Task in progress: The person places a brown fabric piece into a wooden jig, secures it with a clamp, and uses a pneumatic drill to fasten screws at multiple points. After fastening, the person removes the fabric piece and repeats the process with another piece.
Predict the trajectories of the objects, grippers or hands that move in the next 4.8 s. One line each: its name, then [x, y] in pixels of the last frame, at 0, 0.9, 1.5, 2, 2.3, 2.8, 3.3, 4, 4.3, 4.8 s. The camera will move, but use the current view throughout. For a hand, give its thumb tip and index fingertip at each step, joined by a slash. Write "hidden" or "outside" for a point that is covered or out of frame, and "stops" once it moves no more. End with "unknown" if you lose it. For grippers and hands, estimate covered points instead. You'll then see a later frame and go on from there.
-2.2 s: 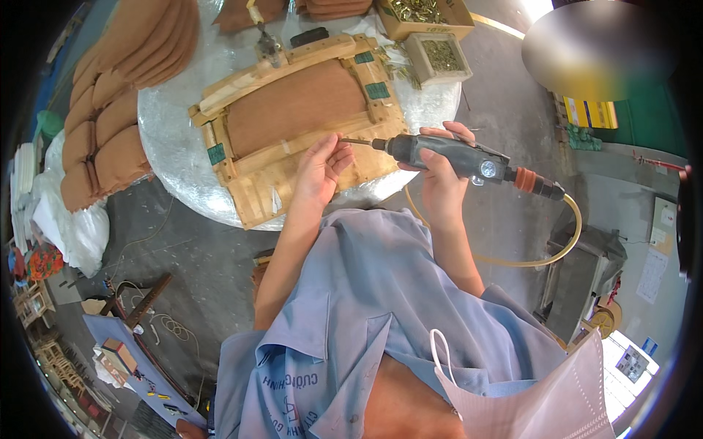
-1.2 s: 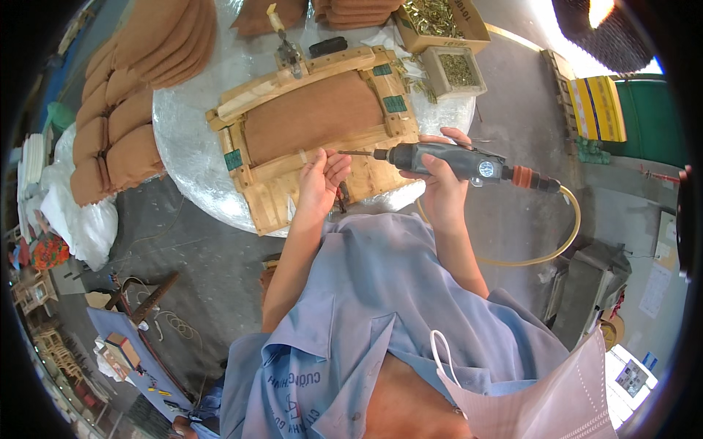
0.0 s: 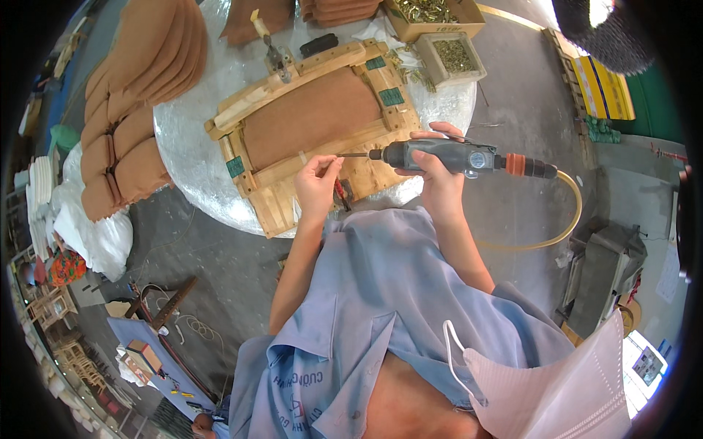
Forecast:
grey pneumatic screwdriver: [456, 158] [450, 144] [417, 102] [311, 78] [273, 82] [251, 89] [248, 89] [217, 89] [225, 104] [261, 134]
left hand: [339, 159]/[337, 159] [339, 164]/[341, 162] [335, 171]/[335, 170] [238, 134]/[235, 148] [246, 131]/[241, 143] [249, 129]/[249, 140] [251, 129]/[250, 139] [250, 132]/[249, 139] [251, 131]/[251, 137] [199, 162]/[227, 143]
right hand: [419, 153]/[434, 122] [412, 147]/[424, 115] [384, 126]/[382, 90] [274, 108]/[278, 72] [245, 110]/[247, 77] [231, 119]/[228, 90] [229, 120]/[224, 91] [208, 121]/[199, 103] [216, 133]/[206, 110] [235, 150]/[251, 103]

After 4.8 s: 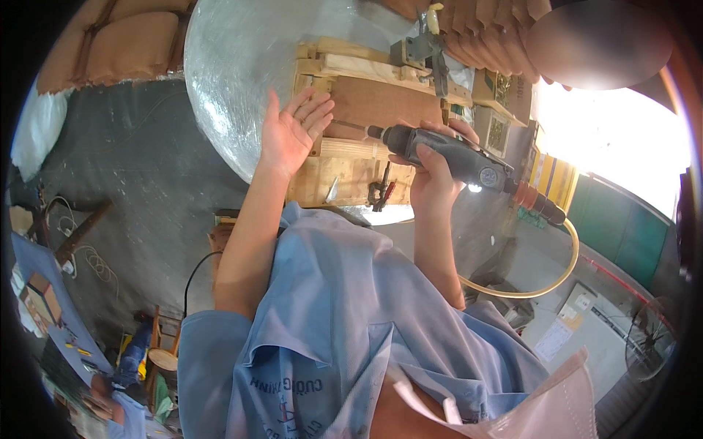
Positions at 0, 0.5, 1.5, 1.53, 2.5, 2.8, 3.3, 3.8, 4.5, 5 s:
grey pneumatic screwdriver: [464, 161] [459, 196] [465, 190] [465, 190] [464, 135] [414, 91] [399, 79] [407, 73] [458, 210] [463, 152]
left hand: [271, 90]/[312, 90] [296, 97]/[332, 100] [326, 125]/[333, 127] [327, 125]/[333, 127] [325, 101]/[298, 81] [327, 102]/[293, 84] [328, 103]/[294, 85] [328, 98]/[294, 81] [308, 95]/[271, 85] [306, 91]/[265, 84]
right hand: [419, 146]/[450, 117] [408, 169]/[445, 140] [419, 166]/[450, 141] [420, 165]/[450, 140] [416, 121]/[445, 101] [366, 89]/[395, 66] [353, 83]/[376, 62] [363, 82]/[385, 60] [465, 205]/[460, 203] [469, 152]/[465, 145]

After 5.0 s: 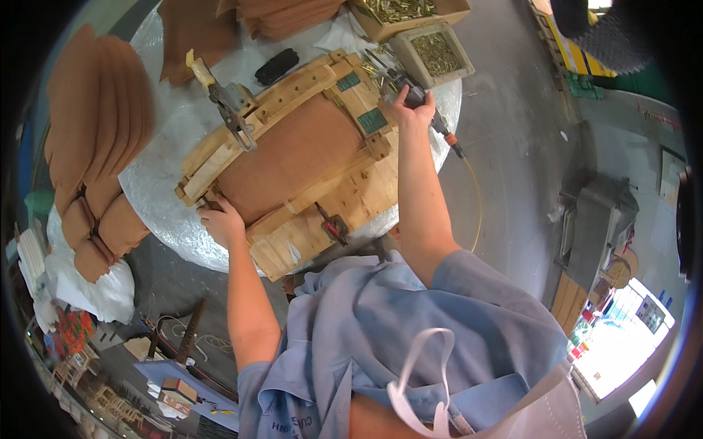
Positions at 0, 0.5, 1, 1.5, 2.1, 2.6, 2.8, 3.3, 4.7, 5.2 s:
brown fabric cushion: [290, 156] [290, 156] [290, 156] [290, 156] [290, 156] [290, 156] [290, 156] [290, 156] [290, 155] [296, 199]
long wooden template bar: [256, 123] [256, 123] [256, 123] [256, 123] [256, 123] [277, 136] [270, 134] [187, 233] [204, 218] [185, 218]
yellow-handled toggle clamp: [226, 101] [226, 101] [226, 101] [242, 90] [212, 89] stops
left hand: [220, 194]/[197, 211] [221, 195]/[198, 212] [224, 194]/[201, 210] [227, 192]/[204, 208] [230, 190]/[202, 201] [277, 183]/[249, 153] [275, 166]/[258, 139] [210, 267]/[192, 263] [221, 226]/[205, 233] [189, 230]/[189, 224]
right hand: [433, 92]/[423, 87] [422, 96]/[404, 102] [373, 73]/[372, 72] [183, 54]/[195, 48] [301, 183]/[303, 184] [344, 248]/[353, 258] [316, 235]/[321, 231] [299, 213]/[294, 199] [309, 141]/[323, 141] [300, 200]/[322, 171]

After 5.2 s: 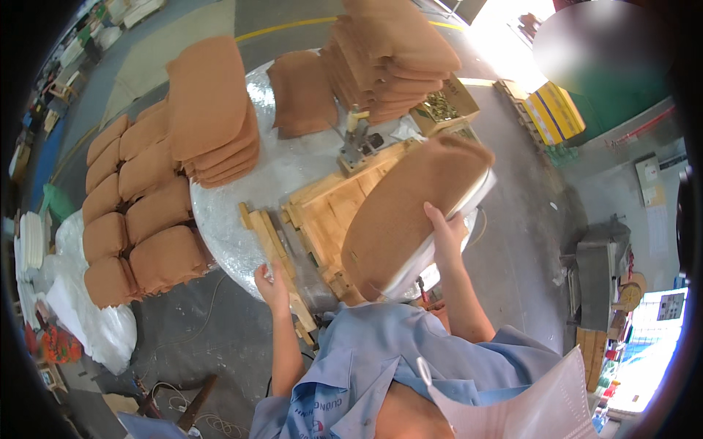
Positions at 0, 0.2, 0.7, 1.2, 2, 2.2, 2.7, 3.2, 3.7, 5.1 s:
brown fabric cushion: [412, 214] [408, 183] [281, 269] [310, 61] [395, 36] stops
brown fabric cushion: [207, 97] [207, 97] [207, 97] [207, 97] [207, 97] [207, 97] [193, 86] [281, 167] [275, 269] [381, 204]
left hand: [276, 259]/[268, 260] [295, 217]/[302, 202] [285, 209]/[294, 195] [277, 227]/[246, 227] [293, 251]/[262, 243] [291, 249]/[260, 242] unknown
right hand: [427, 203]/[431, 194] [426, 234]/[435, 193] [379, 286]/[361, 277] [348, 94]/[336, 90] [298, 109]/[299, 116] [249, 117]/[250, 127] [216, 83]/[226, 85] [371, 226]/[354, 199] [370, 311]/[351, 276] [408, 205]/[400, 205]

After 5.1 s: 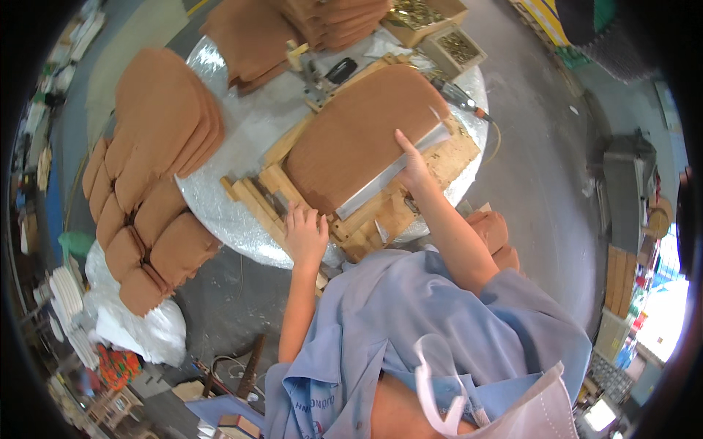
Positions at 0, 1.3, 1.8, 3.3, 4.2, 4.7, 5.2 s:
brown fabric cushion: [365, 137] [365, 125] [371, 118] [368, 130] [361, 139] stops
wooden flap with green hinges: hidden [411, 81] [392, 83] [402, 84] [405, 82] [407, 90] [407, 90]
left hand: [322, 218]/[315, 212] [426, 106]/[420, 103] [415, 95]/[409, 93] [393, 89]/[372, 80] [398, 102]/[383, 89] [318, 197]/[282, 198] [338, 217]/[294, 180]
right hand: [397, 132]/[390, 132] [419, 113]/[421, 91] [404, 104]/[405, 98] [404, 95]/[414, 98] [409, 94]/[419, 96] [384, 120]/[377, 96] [357, 198]/[321, 169]

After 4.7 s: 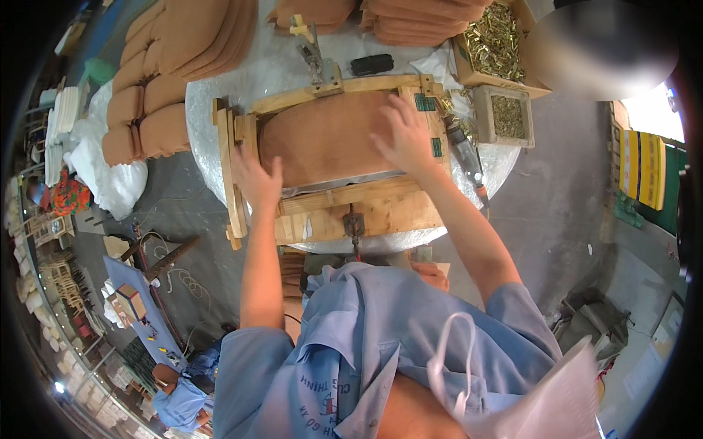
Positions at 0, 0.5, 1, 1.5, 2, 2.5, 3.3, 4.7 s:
red-handled toggle clamp: [354, 226] [354, 226] [354, 226] [354, 226] [354, 226] [358, 227] [353, 220] [350, 210]
wooden flap with green hinges: [248, 148] [248, 144] [257, 147] [261, 155] stops
left hand: [277, 164]/[246, 147] [285, 190]/[265, 138] [297, 185]/[281, 142] [295, 112]/[285, 91] [296, 114]/[293, 91] [358, 196]/[360, 175] [367, 194]/[379, 168] [361, 169]/[367, 145]
right hand: [375, 136]/[384, 110] [309, 187]/[293, 142] [301, 175]/[295, 135] [399, 96]/[412, 77] [381, 94]/[386, 76] [361, 240]/[371, 226] [350, 247]/[357, 233] [347, 204]/[352, 209]

